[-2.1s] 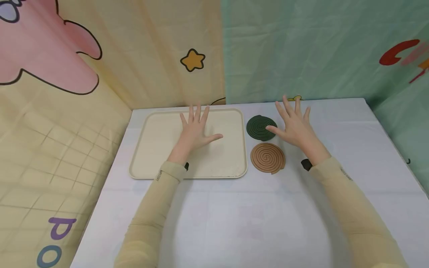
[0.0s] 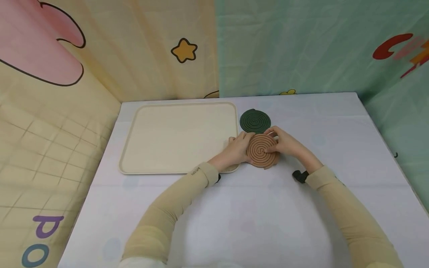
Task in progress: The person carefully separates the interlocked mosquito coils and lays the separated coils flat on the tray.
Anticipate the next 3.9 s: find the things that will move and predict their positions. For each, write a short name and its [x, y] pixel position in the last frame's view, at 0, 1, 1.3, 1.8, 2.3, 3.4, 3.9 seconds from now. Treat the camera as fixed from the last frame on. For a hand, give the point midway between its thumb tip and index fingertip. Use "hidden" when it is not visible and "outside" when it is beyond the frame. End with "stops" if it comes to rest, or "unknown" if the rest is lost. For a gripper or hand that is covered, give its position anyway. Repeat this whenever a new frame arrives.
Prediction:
brown spiral mosquito coil: [261, 150] [238, 136] [235, 137] [235, 144] [230, 136] [231, 146] [231, 146]
brown spiral mosquito coil: [262, 150] [239, 136] [236, 137] [237, 144] [232, 136] [234, 145] [234, 145]
left hand: [253, 147] [236, 130] [233, 132] [236, 138] [228, 132] [232, 143] [230, 139]
right hand: [264, 142] [247, 131] [250, 129] [248, 134] [246, 137] [242, 137] [239, 136]

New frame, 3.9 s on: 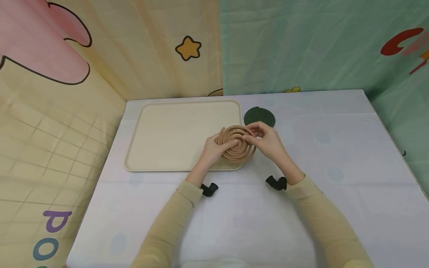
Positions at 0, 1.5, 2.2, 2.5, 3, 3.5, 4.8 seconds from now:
brown spiral mosquito coil: [235, 144] [234, 142] [236, 148] [236, 148] [235, 146] [233, 145] [218, 141]
left hand: [234, 137] [225, 130] [227, 135] [227, 137] [225, 135] [222, 135] [208, 132]

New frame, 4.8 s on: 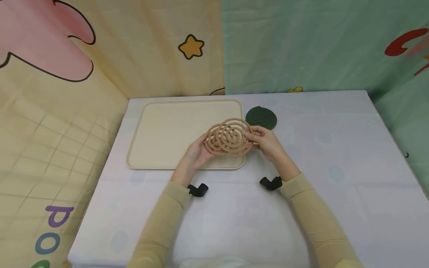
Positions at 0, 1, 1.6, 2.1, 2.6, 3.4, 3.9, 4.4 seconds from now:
brown spiral mosquito coil: [219, 140] [189, 151] stops
brown spiral mosquito coil: [235, 137] [224, 145] [224, 146] [226, 149] stops
green spiral mosquito coil: [261, 118] [261, 118] [261, 118] [261, 118] [261, 118] [262, 120] [262, 120] [256, 106]
green spiral mosquito coil: [261, 118] [261, 118] [261, 118] [261, 118] [261, 118] [262, 120] [263, 120] [256, 106]
left hand: [210, 131] [181, 139] [180, 136] [178, 134] [222, 115] [252, 121] [252, 121] [249, 102]
right hand: [244, 131] [230, 137] [230, 138] [232, 135] [266, 111] [270, 117] [268, 116] [257, 106]

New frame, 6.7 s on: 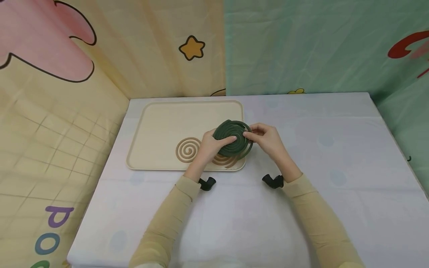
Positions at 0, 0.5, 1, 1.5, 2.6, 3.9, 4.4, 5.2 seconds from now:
green spiral mosquito coil: [231, 138] [233, 142] [231, 136] [234, 146] [232, 148] [231, 147] [229, 143] [230, 140]
left hand: [232, 132] [233, 139] [231, 134] [234, 143] [230, 135] [230, 133] [226, 129] [221, 128]
right hand: [244, 132] [243, 134] [243, 131] [239, 135] [237, 141] [242, 143] [244, 142] [243, 137]

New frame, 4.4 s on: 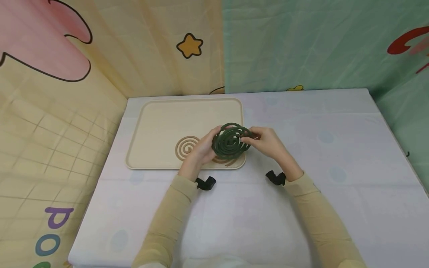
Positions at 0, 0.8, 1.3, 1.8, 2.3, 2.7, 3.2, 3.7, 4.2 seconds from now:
green spiral mosquito coil: [229, 142] [229, 139] [229, 133] [224, 130] [208, 122] [193, 116] [194, 122] stops
green spiral mosquito coil: [234, 140] [235, 136] [236, 129] [236, 126] [236, 118] [233, 113] [228, 117] [228, 119] [225, 120]
left hand: [225, 128] [220, 127] [217, 125] [209, 124] [192, 118] [177, 110] [180, 114] [184, 117] [190, 125]
right hand: [243, 141] [242, 135] [243, 131] [243, 127] [242, 117] [239, 111] [234, 114] stops

